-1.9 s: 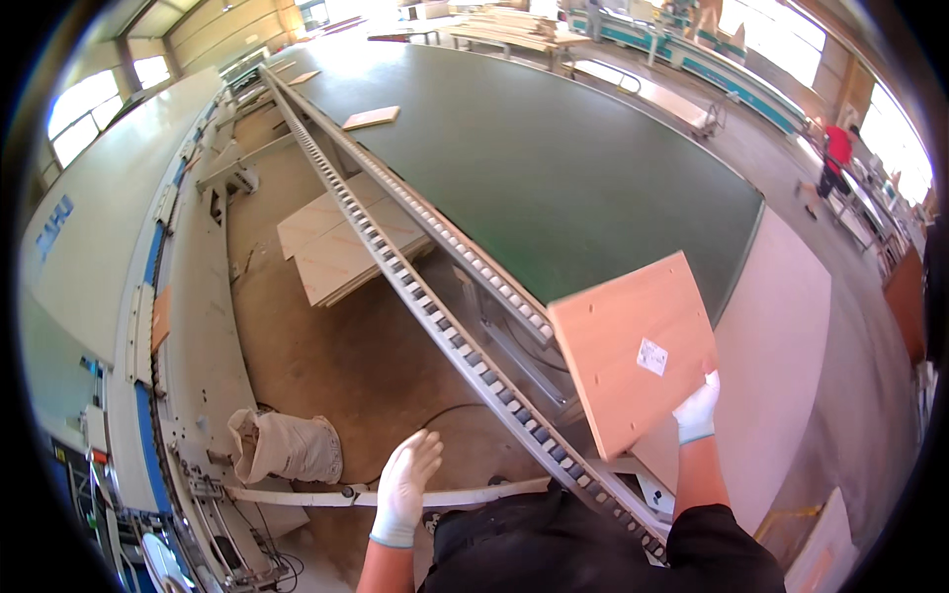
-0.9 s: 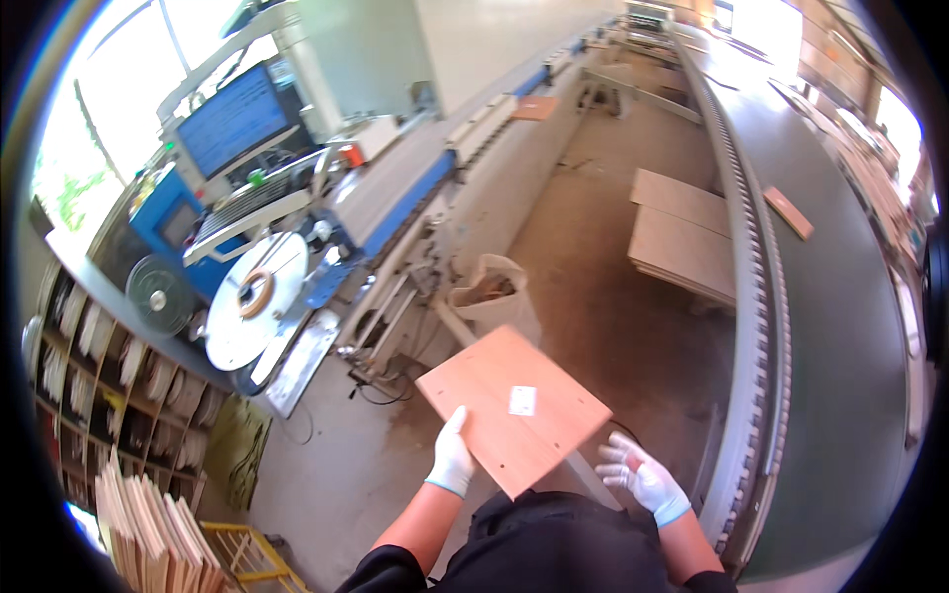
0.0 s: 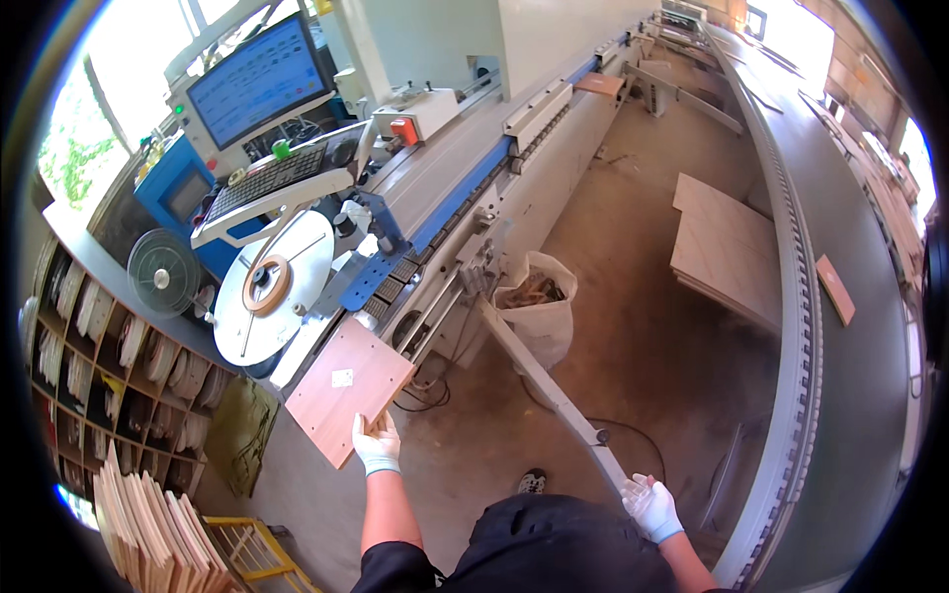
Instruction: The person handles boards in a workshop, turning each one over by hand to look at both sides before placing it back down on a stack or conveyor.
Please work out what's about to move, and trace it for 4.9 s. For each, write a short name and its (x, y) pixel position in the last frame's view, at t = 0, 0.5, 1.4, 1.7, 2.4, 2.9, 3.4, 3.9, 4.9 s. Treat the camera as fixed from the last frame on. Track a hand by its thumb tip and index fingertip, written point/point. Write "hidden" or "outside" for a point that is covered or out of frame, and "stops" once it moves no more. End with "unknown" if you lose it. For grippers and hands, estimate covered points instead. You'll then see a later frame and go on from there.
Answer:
small squarish wooden board with holes and label: (348, 390) (366, 350) (431, 273) (637, 98) stops
narrow rectangular wooden board with label: (835, 289) (835, 289) (835, 289) (835, 289) (835, 289) (835, 289) (835, 289) outside (775, 484)
left hand: (355, 410)/(361, 402) (376, 360)/(390, 358) (419, 316)/(441, 318) (506, 446)/(500, 453) (557, 499)/(560, 493) (595, 496)/(595, 493) (558, 518)/(557, 517) (601, 520)/(601, 514) (743, 456)/(746, 435)
right hand: (654, 474)/(636, 474) (633, 523)/(628, 520) (675, 553)/(675, 545) (751, 550)/(752, 542) outside outside outside outside (792, 568)/(776, 537)

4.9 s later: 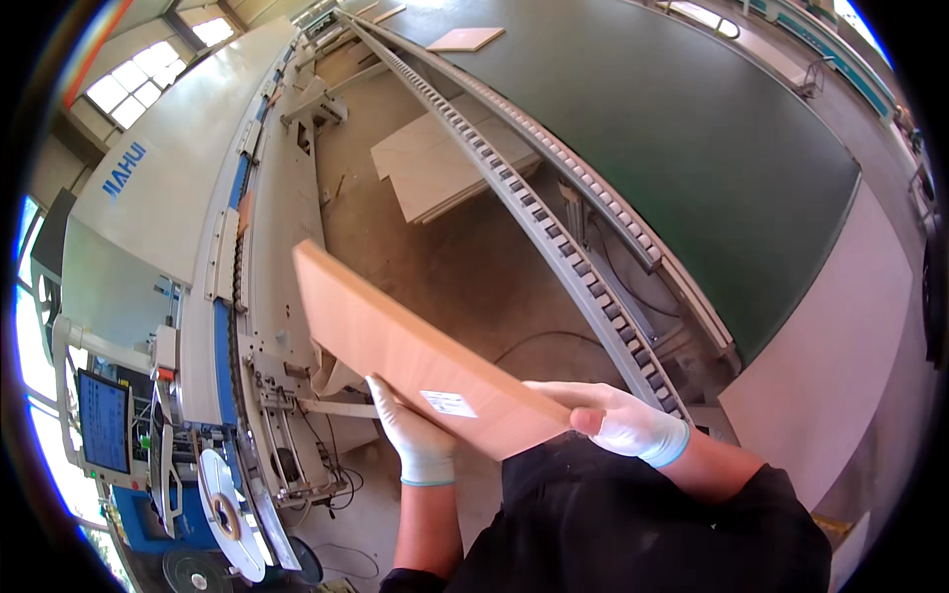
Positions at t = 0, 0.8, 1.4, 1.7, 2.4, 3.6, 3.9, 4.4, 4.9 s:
narrow rectangular wooden board with label: (423, 363) (368, 390) (380, 412) (360, 416) (342, 464) (268, 505) (261, 483) (260, 439) (221, 262)
left hand: (369, 375)/(396, 341) (304, 421)/(318, 384) (293, 449)/(310, 425) (282, 459)/(294, 437) (331, 510)/(340, 499) (293, 522)/(301, 513) (283, 501)/(295, 491) (269, 456)/(280, 449) (280, 436)/(293, 438)
right hand: (576, 413)/(521, 391) (521, 428)/(493, 410) (476, 463)/(460, 455) (440, 459)/(428, 460) (342, 461)/(346, 460) (535, 397)/(530, 399) (562, 433)/(556, 432) (571, 427)/(569, 425) (662, 403)/(659, 382)

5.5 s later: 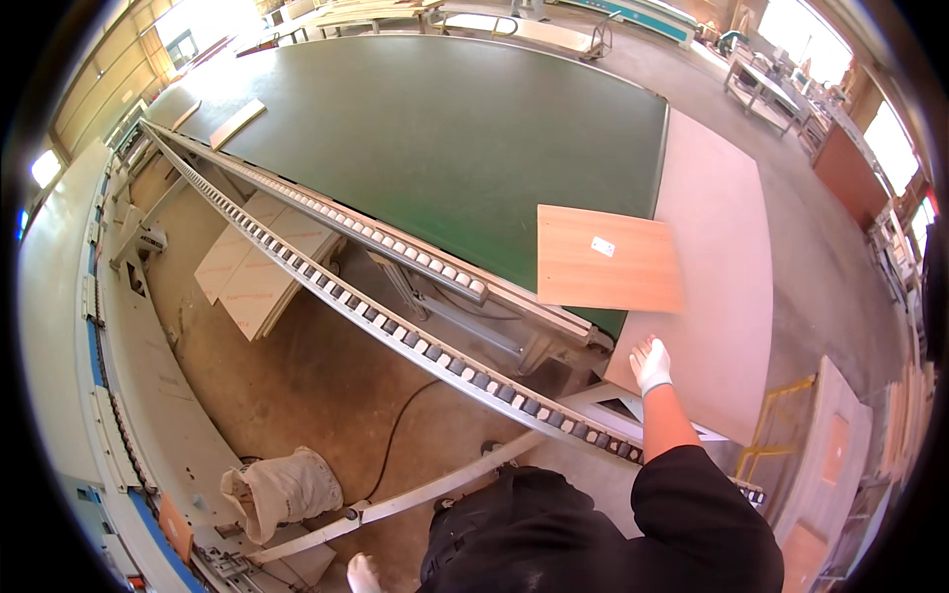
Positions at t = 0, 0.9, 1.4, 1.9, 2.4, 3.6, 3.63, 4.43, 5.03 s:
large rectangular wooden board with holes and label: (608, 259) (668, 277) (481, 273) (293, 412) (262, 578) hidden hidden hidden hidden
left hand: (360, 557)/(363, 552) (359, 532)/(365, 529) (293, 447)/(300, 412) (302, 548)/(298, 522) outside/(305, 589) outside outside outside outside
right hand: (656, 334)/(647, 331) (689, 306)/(683, 302) (594, 322)/(567, 283) (308, 405)/(307, 365) (255, 521)/(240, 485) (391, 537)/(386, 527) (392, 537)/(388, 527) (469, 492)/(472, 491) (489, 479)/(488, 476)

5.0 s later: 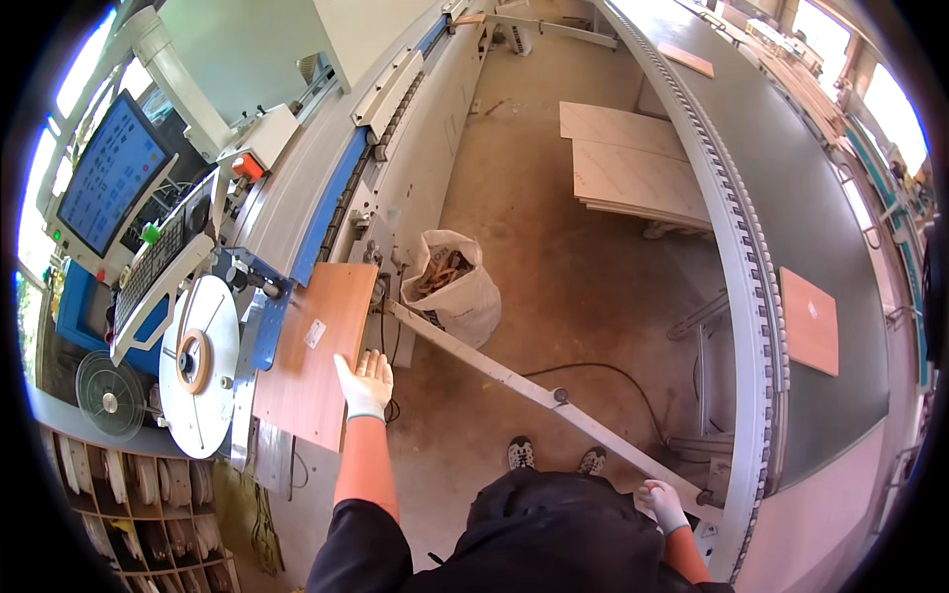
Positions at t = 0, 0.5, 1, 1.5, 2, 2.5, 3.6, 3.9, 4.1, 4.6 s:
large rectangular wooden board with holes and label: (316, 350) (398, 291) (426, 65) stops
squarish wooden board with holes and label: (810, 319) (810, 319) (810, 319) (831, 462) (866, 433) (711, 369) (311, 502) (306, 490) (301, 474) (304, 455)
left hand: (335, 352)/(369, 348) (318, 347)/(336, 338) (534, 487)/(528, 482) (506, 455)/(504, 456) (597, 447)/(592, 447) (674, 421)/(679, 392) (338, 535)/(336, 520) (331, 522)/(330, 508) (328, 504)/(331, 490) (334, 470)/(347, 463)
right hand: (652, 483)/(647, 480) (747, 462)/(740, 453) (785, 500)/(781, 494) (799, 501)/(798, 491) (853, 481)/(849, 476) (817, 453)/(815, 429) (632, 449)/(629, 444) (621, 438)/(620, 433) (622, 440)/(620, 436) (622, 468)/(619, 468)

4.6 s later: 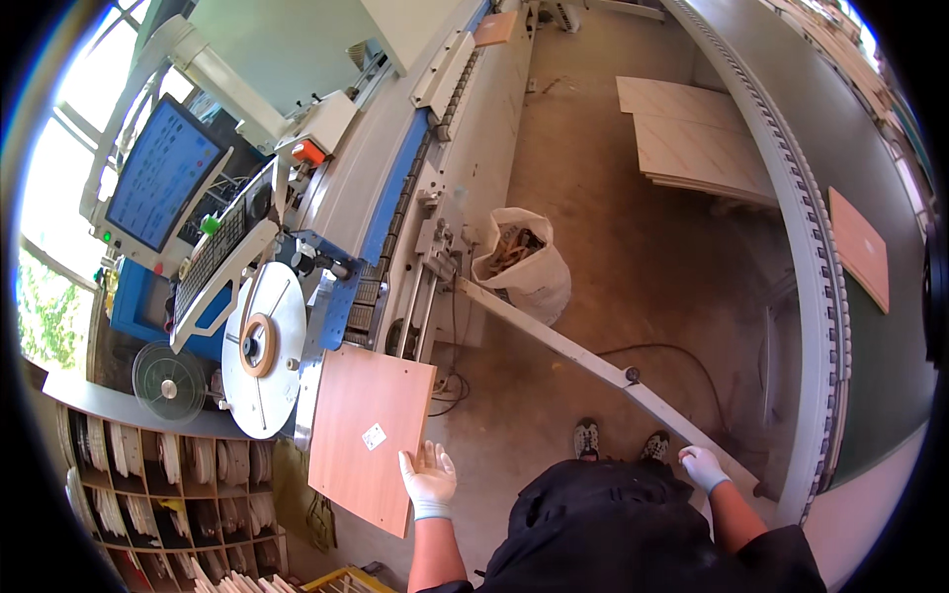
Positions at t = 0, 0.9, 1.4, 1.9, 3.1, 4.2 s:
squarish wooden board with holes and label: (371, 434) (418, 333) (438, 259) (469, 22) stops
grooved wooden board with holes and label: (859, 248) (859, 248) (859, 248) (859, 248) (900, 397) (557, 374)
left hand: (400, 449)/(413, 442) (428, 325)/(436, 324) (412, 309)/(433, 313) (476, 380)/(480, 376) (797, 364)/(791, 364) (606, 286)/(645, 301)
right hand: (687, 453)/(683, 452) (706, 481)/(703, 479) (826, 475)/(829, 467) (815, 504)/(810, 500) (873, 490)/(873, 476) (685, 394)/(700, 338)

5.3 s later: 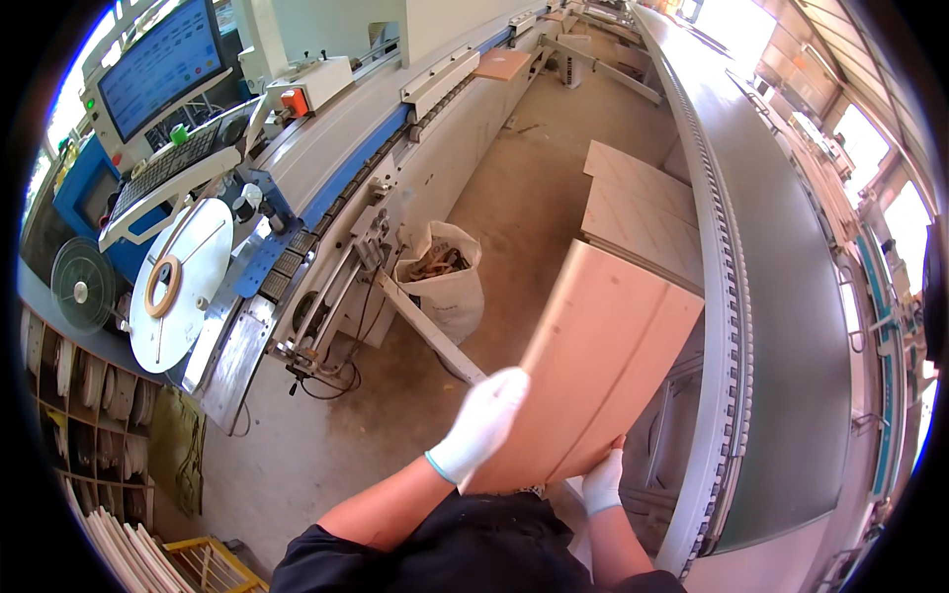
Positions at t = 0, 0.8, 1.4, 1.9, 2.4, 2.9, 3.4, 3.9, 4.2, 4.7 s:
grooved wooden board with holes and label: (586, 371) (372, 378) (336, 395) (281, 426) (240, 400) (275, 327) (315, 278) (380, 220) stops
left hand: (523, 378)/(532, 374) (296, 413)/(318, 396) (279, 420)/(293, 412) (341, 502)/(363, 483) (259, 487)/(271, 484) (265, 424)/(277, 422) (291, 358)/(304, 360) (319, 368)/(326, 374) (444, 478)/(438, 482) (520, 437)/(515, 440)
right hand: (623, 433)/(603, 421) (511, 445)/(507, 420) (445, 403)/(436, 397) (367, 487)/(376, 491) (546, 409)/(542, 416) (571, 490)/(567, 489) (596, 476)/(591, 468) (729, 477)/(742, 468) (701, 478)/(718, 475) (703, 476)/(713, 475)

